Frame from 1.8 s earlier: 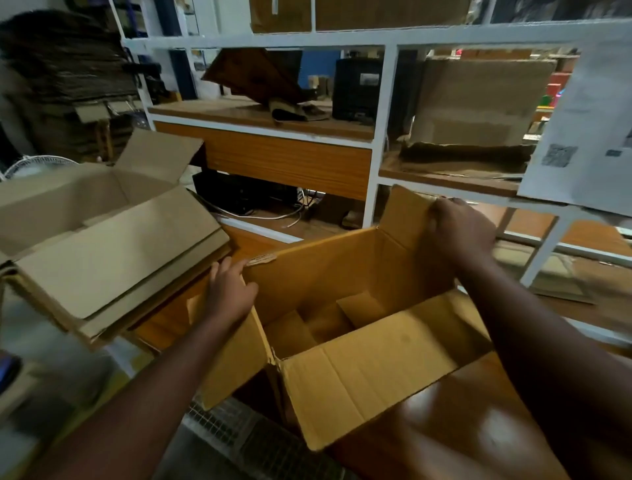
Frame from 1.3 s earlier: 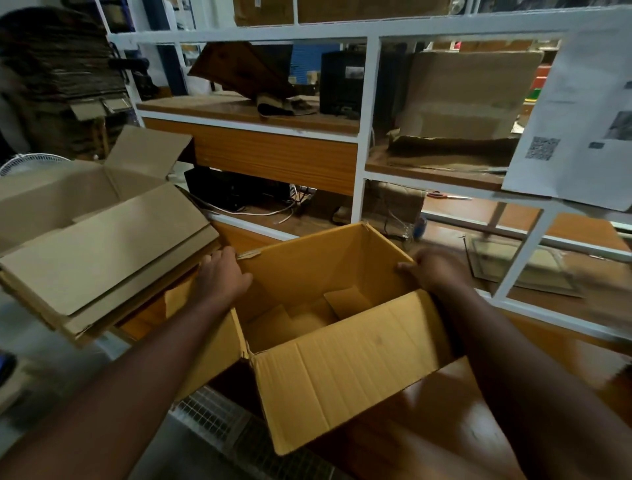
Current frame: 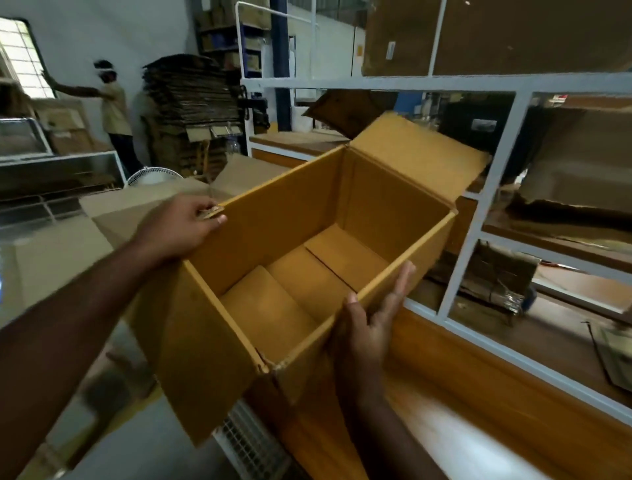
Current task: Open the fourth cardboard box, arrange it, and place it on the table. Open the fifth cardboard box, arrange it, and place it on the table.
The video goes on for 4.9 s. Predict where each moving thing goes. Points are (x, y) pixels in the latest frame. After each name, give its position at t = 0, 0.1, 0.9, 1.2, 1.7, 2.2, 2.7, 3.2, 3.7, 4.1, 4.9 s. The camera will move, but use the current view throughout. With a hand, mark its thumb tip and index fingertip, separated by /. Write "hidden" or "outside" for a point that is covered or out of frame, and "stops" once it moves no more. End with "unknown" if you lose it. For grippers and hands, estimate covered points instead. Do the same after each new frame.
yellow-brown cardboard box: (306, 265) (272, 236) (173, 170) (158, 170) (145, 201) (136, 203) (134, 201) (132, 202) (122, 191) (122, 191) hidden
left hand: (225, 216)/(223, 205) (196, 191)/(195, 179) (127, 136)/(124, 129) (115, 138)/(114, 133) (132, 186)/(133, 186) (135, 193)/(141, 190) (128, 191)/(141, 182) (142, 196)/(151, 188) (193, 226)/(208, 221) (303, 337)/(328, 335) outside
right hand: (347, 294)/(412, 259) (307, 263)/(359, 223) (179, 177)/(196, 155) (164, 166)/(176, 147) (157, 197)/(162, 186) (160, 194)/(203, 199) (152, 207)/(195, 211) (168, 216)/(196, 212) (200, 252)/(208, 242) (315, 362)/(318, 352) outside

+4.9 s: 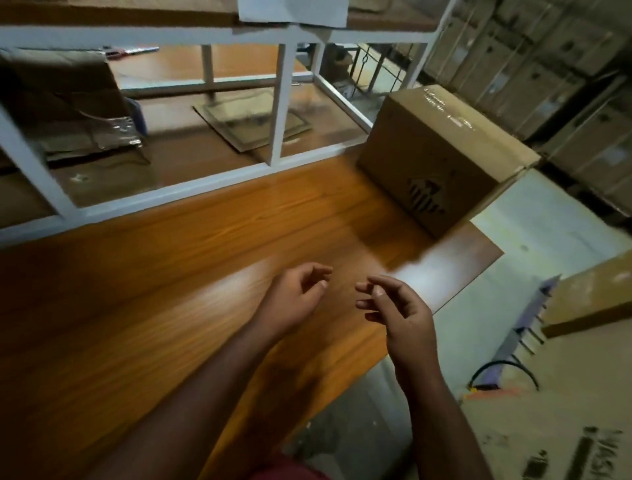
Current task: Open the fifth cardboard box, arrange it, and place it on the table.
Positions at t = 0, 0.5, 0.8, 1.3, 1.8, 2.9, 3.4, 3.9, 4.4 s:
brown cardboard box with hazard label: (442, 158) (442, 158) (443, 157) (400, 170) (369, 174) (292, 215) (312, 200) (308, 217) (306, 221)
left hand: (325, 281)/(331, 267) (460, 180)/(452, 165) (506, 179)/(495, 154) (448, 170)/(429, 156) (410, 193)/(379, 170) (276, 262)/(257, 260) (282, 246)/(270, 232) (292, 245)/(246, 206) (300, 248)/(250, 209)
right hand: (379, 290)/(370, 280) (505, 169)/(501, 165) (533, 155)/(543, 150) (509, 173)/(499, 162) (507, 162)/(482, 149) (322, 196)/(302, 177) (336, 186)/(348, 170) (364, 256)/(359, 220) (383, 213)/(387, 202)

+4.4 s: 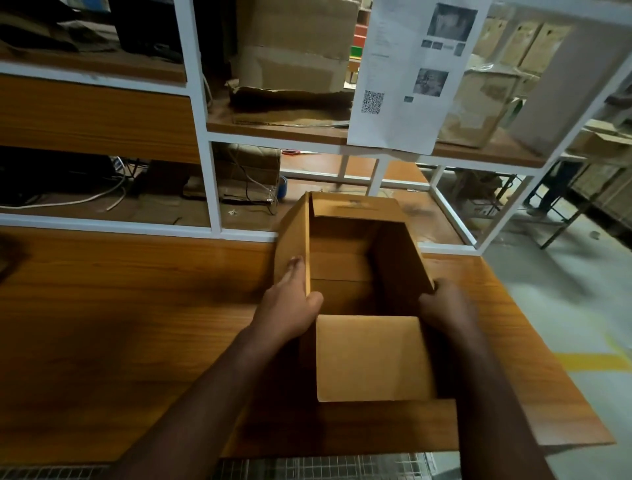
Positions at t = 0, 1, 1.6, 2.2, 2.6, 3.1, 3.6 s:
brown cardboard box with hazard label: (360, 292) (350, 323) (355, 330) (317, 326) (141, 295) outside outside
left hand: (320, 290)/(298, 251) (281, 270)/(288, 237) (283, 265)/(274, 262) (220, 276)/(216, 288) outside outside unknown
right hand: (413, 299)/(425, 294) (387, 252)/(392, 238) (407, 263)/(420, 266) (345, 326)/(393, 286) (193, 348)/(223, 267) outside outside

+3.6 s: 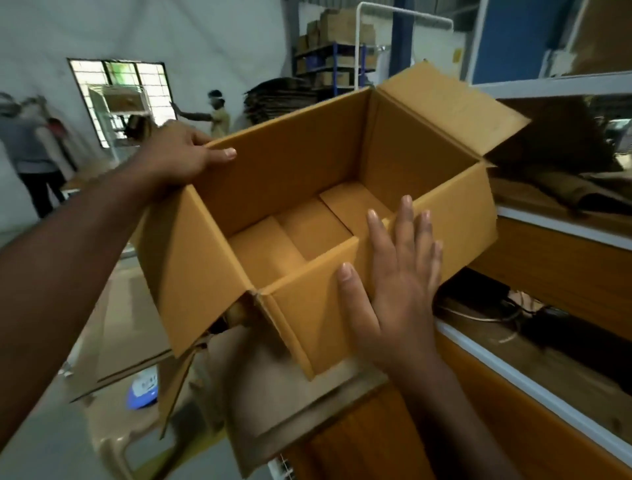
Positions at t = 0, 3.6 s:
brown cardboard box with hazard label: (321, 218) (234, 261)
left hand: (238, 151)/(230, 150) (208, 232)/(233, 232)
right hand: (345, 266)/(372, 210) (250, 261)/(271, 256)

